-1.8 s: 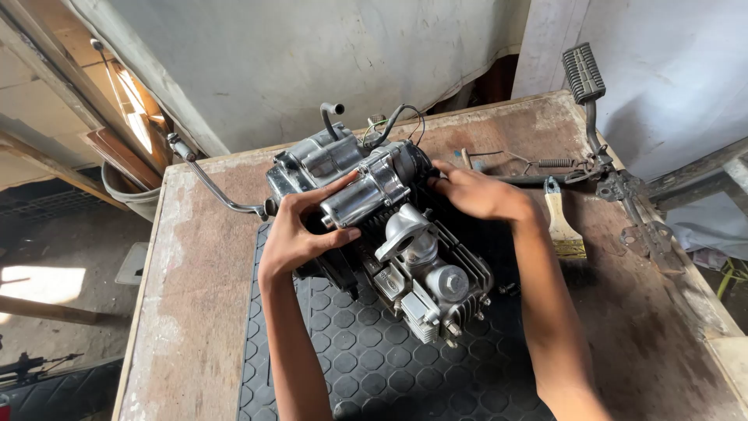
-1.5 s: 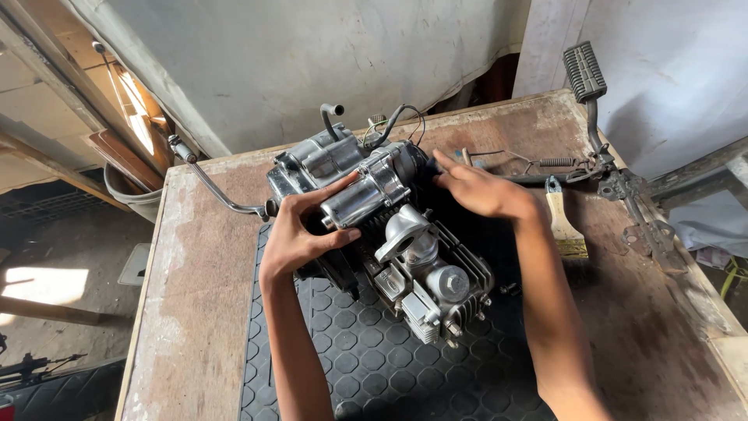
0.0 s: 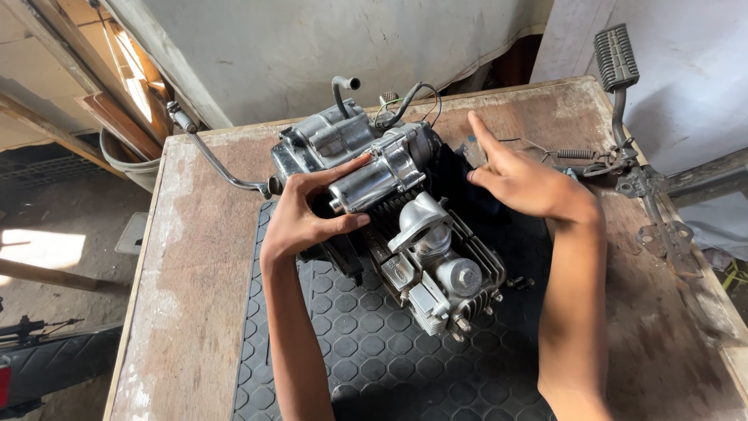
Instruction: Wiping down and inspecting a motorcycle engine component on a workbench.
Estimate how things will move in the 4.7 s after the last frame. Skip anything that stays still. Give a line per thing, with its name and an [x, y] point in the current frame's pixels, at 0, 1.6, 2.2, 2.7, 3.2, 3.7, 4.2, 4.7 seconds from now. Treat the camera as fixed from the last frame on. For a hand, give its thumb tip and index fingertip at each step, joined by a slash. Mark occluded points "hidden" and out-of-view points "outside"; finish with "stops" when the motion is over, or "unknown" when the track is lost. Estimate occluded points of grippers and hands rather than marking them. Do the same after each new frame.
dark navy cloth: [470, 187] [466, 203] [478, 172] [461, 190] [475, 201] [473, 203] [474, 198] [477, 197]
right hand: [478, 177]/[470, 113] [475, 200]/[453, 139] [473, 157]/[492, 95] [441, 169]/[469, 113] [451, 156]/[457, 126] [441, 158]/[460, 126] [461, 158]/[459, 123] [470, 160]/[454, 127]

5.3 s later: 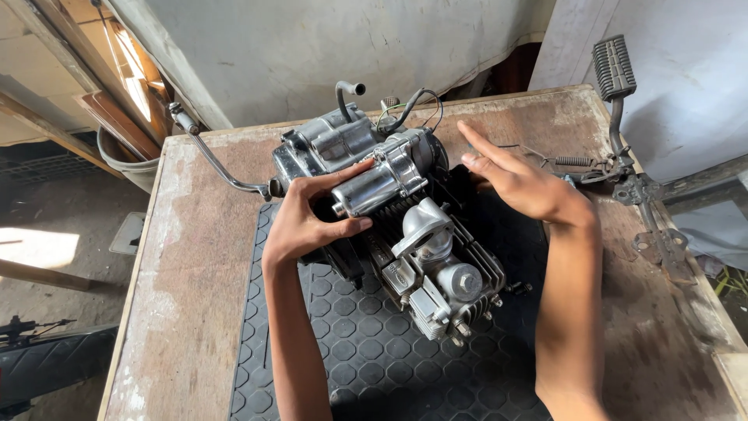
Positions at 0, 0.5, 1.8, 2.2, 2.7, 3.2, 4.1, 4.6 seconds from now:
right hand: [470, 166]/[458, 129] [461, 161]/[450, 138] [456, 152]/[447, 145] [472, 154]/[463, 143] [473, 151]/[444, 150] [441, 152]/[443, 150] [480, 165]/[471, 129] [470, 172]/[458, 133]

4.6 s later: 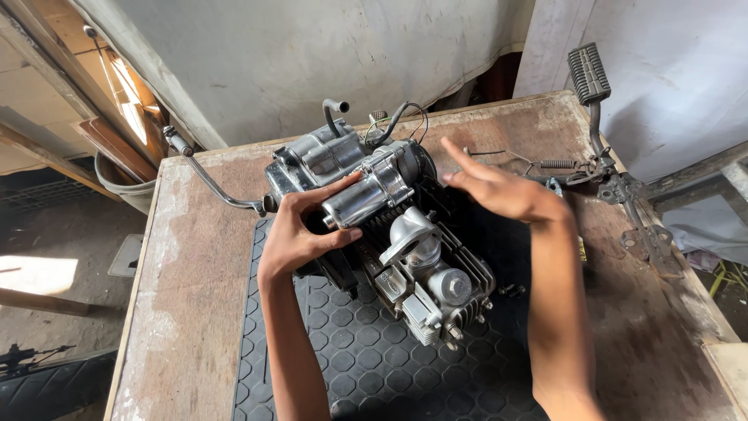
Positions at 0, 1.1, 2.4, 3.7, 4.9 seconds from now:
dark navy cloth: [467, 215] [470, 204] [421, 165] [441, 191] [455, 207]
right hand: [453, 178]/[441, 141] [466, 167]/[446, 167] [424, 156]/[404, 118] [436, 124]/[413, 107] [441, 128]/[427, 106]

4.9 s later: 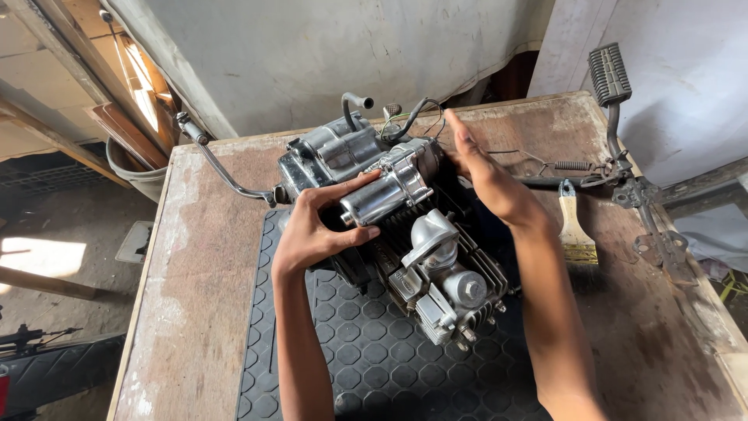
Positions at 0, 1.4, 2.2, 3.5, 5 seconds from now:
dark navy cloth: [469, 201] [482, 211] [475, 205] [485, 209] [486, 202]
left hand: [380, 238]/[377, 176] [398, 275]/[403, 210] [397, 279]/[404, 211] [396, 279]/[402, 211] [382, 272]/[392, 215]
right hand: [459, 120]/[444, 98] [437, 147]/[427, 138] [445, 132]/[432, 110] [456, 135]/[433, 138] [472, 176]/[445, 166]

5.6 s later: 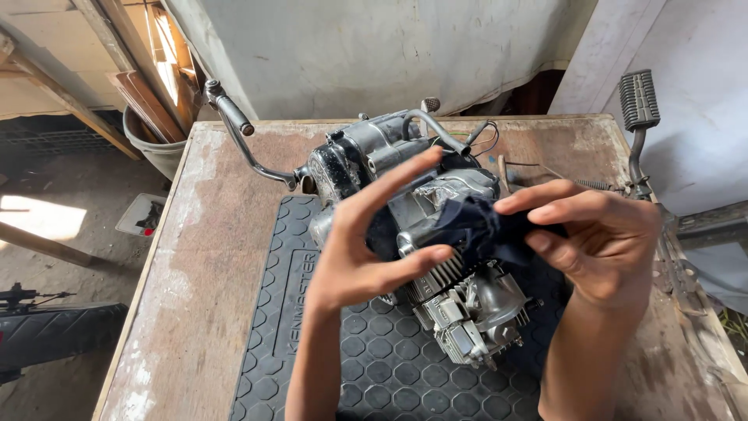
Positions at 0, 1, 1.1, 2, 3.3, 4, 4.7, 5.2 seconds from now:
dark navy cloth: [485, 233] [371, 182] [381, 183] [389, 193] [378, 201] [378, 205] [365, 213] [365, 209]
left hand: [445, 256]/[430, 169] [378, 194]/[384, 159] [386, 199]/[394, 171] [397, 197]/[405, 181] [392, 190]/[382, 170] [398, 192]/[396, 177] [362, 180]/[364, 167] [365, 182]/[372, 155]
right hand: [538, 244]/[541, 216] [485, 198]/[473, 161] [482, 201]/[472, 164] [477, 210]/[463, 174] [472, 210]/[456, 175] stops

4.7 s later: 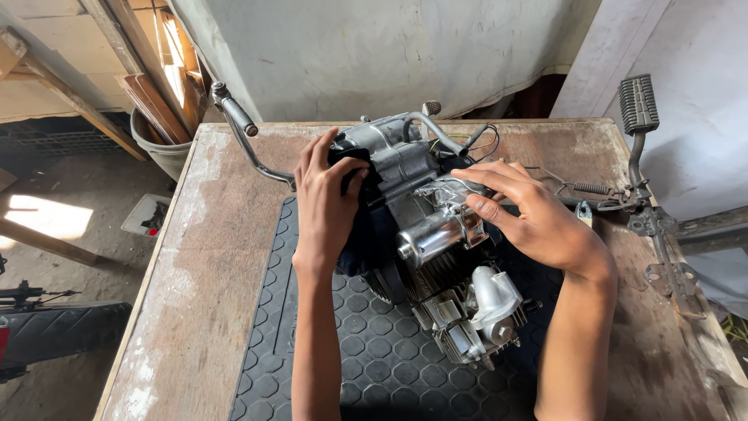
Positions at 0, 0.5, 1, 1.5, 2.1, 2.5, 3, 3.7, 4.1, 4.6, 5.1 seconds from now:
dark navy cloth: [365, 210] [364, 207] [362, 197] [371, 191] [357, 191] [391, 178] [394, 180] [393, 187] [398, 180] [395, 178] [392, 178]
left hand: [362, 178]/[363, 165] [365, 180]/[372, 153] [351, 171]/[352, 138] [365, 183]/[358, 143] [345, 168]/[332, 147] [406, 194]/[398, 187] [400, 214]/[402, 180] [400, 214]/[403, 180] [404, 209]/[404, 150] [406, 178]/[391, 143] [402, 171]/[393, 145]
right hand: [470, 204]/[455, 176] [469, 205]/[455, 174] [471, 209]/[455, 175] [470, 211]/[453, 177] [471, 215]/[451, 181] [471, 213]/[451, 179] [471, 215]/[450, 179] [468, 219]/[450, 183] [468, 216]/[451, 182] [464, 218]/[450, 180] [460, 241]/[446, 188]

